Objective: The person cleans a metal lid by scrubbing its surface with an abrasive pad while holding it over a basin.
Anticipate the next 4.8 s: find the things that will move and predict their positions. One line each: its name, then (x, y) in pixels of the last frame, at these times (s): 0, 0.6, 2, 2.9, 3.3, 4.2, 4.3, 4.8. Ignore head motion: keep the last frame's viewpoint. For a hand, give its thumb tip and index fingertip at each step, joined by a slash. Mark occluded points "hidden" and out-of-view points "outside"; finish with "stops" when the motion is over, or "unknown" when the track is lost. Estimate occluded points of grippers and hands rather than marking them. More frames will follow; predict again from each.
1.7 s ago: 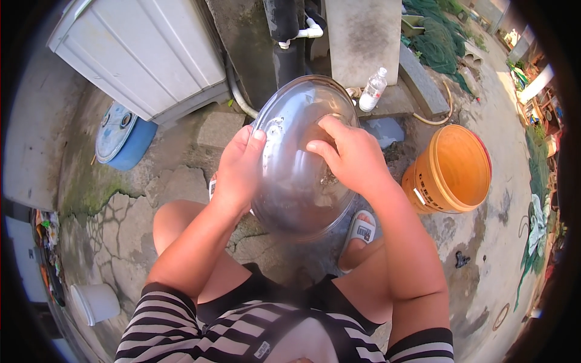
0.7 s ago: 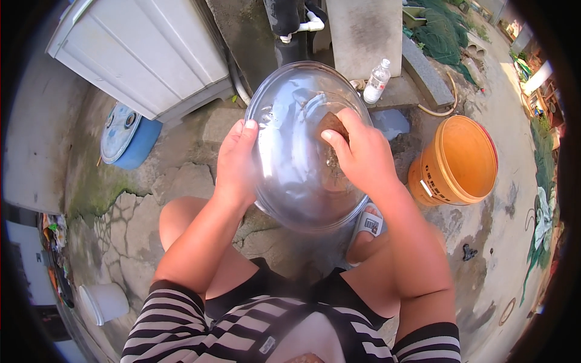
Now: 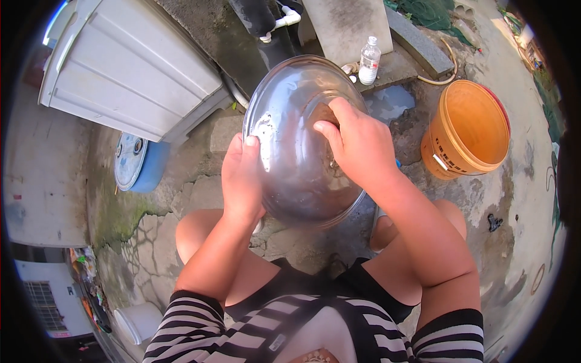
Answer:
brown abrasive pad: (324, 115) (318, 121) (325, 109) (325, 107) (323, 107) (325, 102) (330, 95) (329, 98)
right hand: (318, 126)/(336, 119) (314, 130)/(330, 121) (320, 120)/(333, 108) (320, 117)/(333, 105) (319, 119)/(331, 108) (321, 110)/(337, 101) (323, 106)/(339, 98) (323, 107)/(337, 93)

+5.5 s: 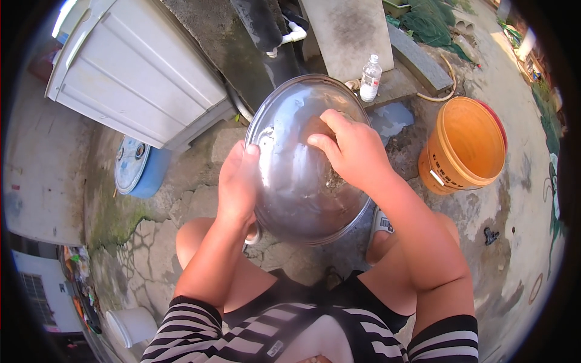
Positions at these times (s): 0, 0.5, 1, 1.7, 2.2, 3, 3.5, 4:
round metal pot lid: (310, 159) (307, 159) (307, 158) (303, 158) (301, 153) (296, 153) (298, 152) (300, 151)
right hand: (316, 133)/(331, 121) (317, 133)/(332, 123) (319, 132)/(335, 125) (311, 141)/(326, 135) (317, 137)/(333, 130) (312, 140)/(326, 129) (311, 138)/(325, 130) (317, 131)/(332, 119)

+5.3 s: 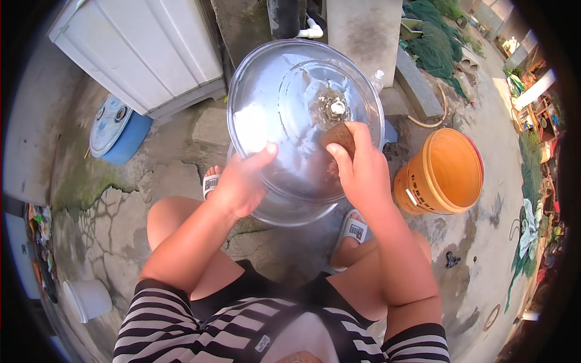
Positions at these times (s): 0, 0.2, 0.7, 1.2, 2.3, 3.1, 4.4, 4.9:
round metal pot lid: (306, 121) (312, 126) (307, 121) (307, 118) (306, 113) (301, 103) (300, 104) (301, 108)
brown abrasive pad: (338, 138) (337, 140) (330, 138) (326, 139) (328, 134) (331, 131) (330, 126) (328, 125)
left hand: (273, 145)/(282, 139) (284, 154)/(290, 146) (281, 150)/(286, 141) (280, 148)/(287, 140) (279, 146)/(288, 137) (276, 145)/(284, 135) (279, 150)/(276, 131) (273, 143)/(280, 132)
right hand: (329, 150)/(345, 128) (330, 149)/(344, 131) (324, 147)/(339, 129) (322, 147)/(336, 128) (323, 144)/(336, 126) (321, 141)/(334, 124) (321, 137)/(335, 121) (320, 136)/(335, 119)

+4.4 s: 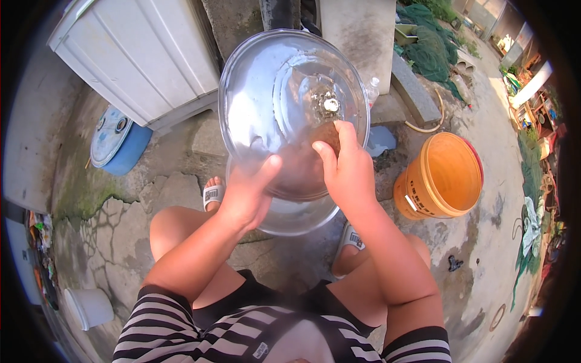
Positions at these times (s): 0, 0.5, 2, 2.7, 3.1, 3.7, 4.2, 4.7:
left hand: (275, 161)/(272, 142) (270, 154)/(277, 143) stops
right hand: (316, 147)/(331, 130) (316, 146)/(330, 128) (314, 148)/(328, 130) (327, 137)/(339, 127) (322, 140)/(336, 125) stops

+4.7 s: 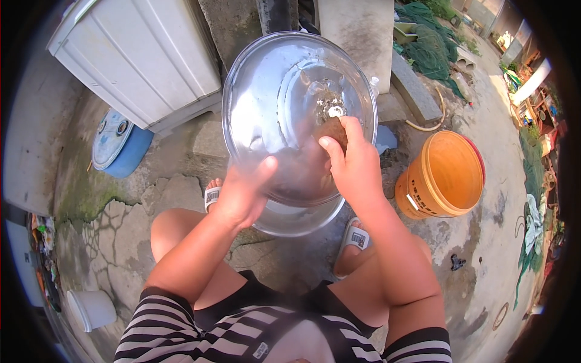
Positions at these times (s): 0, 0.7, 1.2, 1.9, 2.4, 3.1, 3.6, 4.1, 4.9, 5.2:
brown abrasive pad: (330, 131) (321, 142) (327, 142) (324, 142) (323, 142) (322, 142) (323, 139) (324, 139) (321, 147) (315, 147)
right hand: (322, 142)/(335, 125) (314, 151)/(325, 130) (319, 150)/(331, 133) (320, 151)/(331, 133) unknown

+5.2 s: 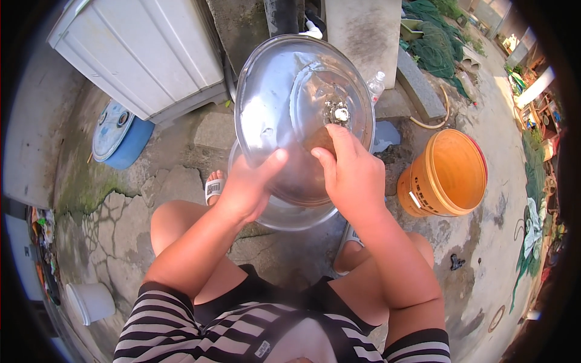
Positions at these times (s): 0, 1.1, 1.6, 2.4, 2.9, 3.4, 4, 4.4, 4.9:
round metal pot lid: (305, 120) (305, 156) (311, 159) (311, 162) (303, 137) (303, 147) (336, 104) (329, 122) (260, 112)
brown abrasive pad: (320, 141) (318, 153) (321, 151) (322, 146) (354, 130) (341, 133) (363, 110) (364, 126) (338, 142)
left hand: (282, 152)/(288, 140) (282, 158)/(284, 147) (286, 159)/(291, 152) (286, 167)/(290, 156) (266, 144)/(271, 136) (258, 131)/(268, 119) (230, 84)/(270, 89) (285, 129)/(286, 116) (250, 110)/(248, 104)
right hand: (319, 151)/(331, 130) (322, 163)/(318, 141) (323, 159)/(322, 137) (319, 158)/(319, 134) (335, 141)/(355, 122) (331, 146)/(346, 126) (345, 121)/(372, 107) (355, 132)/(375, 118) (339, 153)/(340, 140)

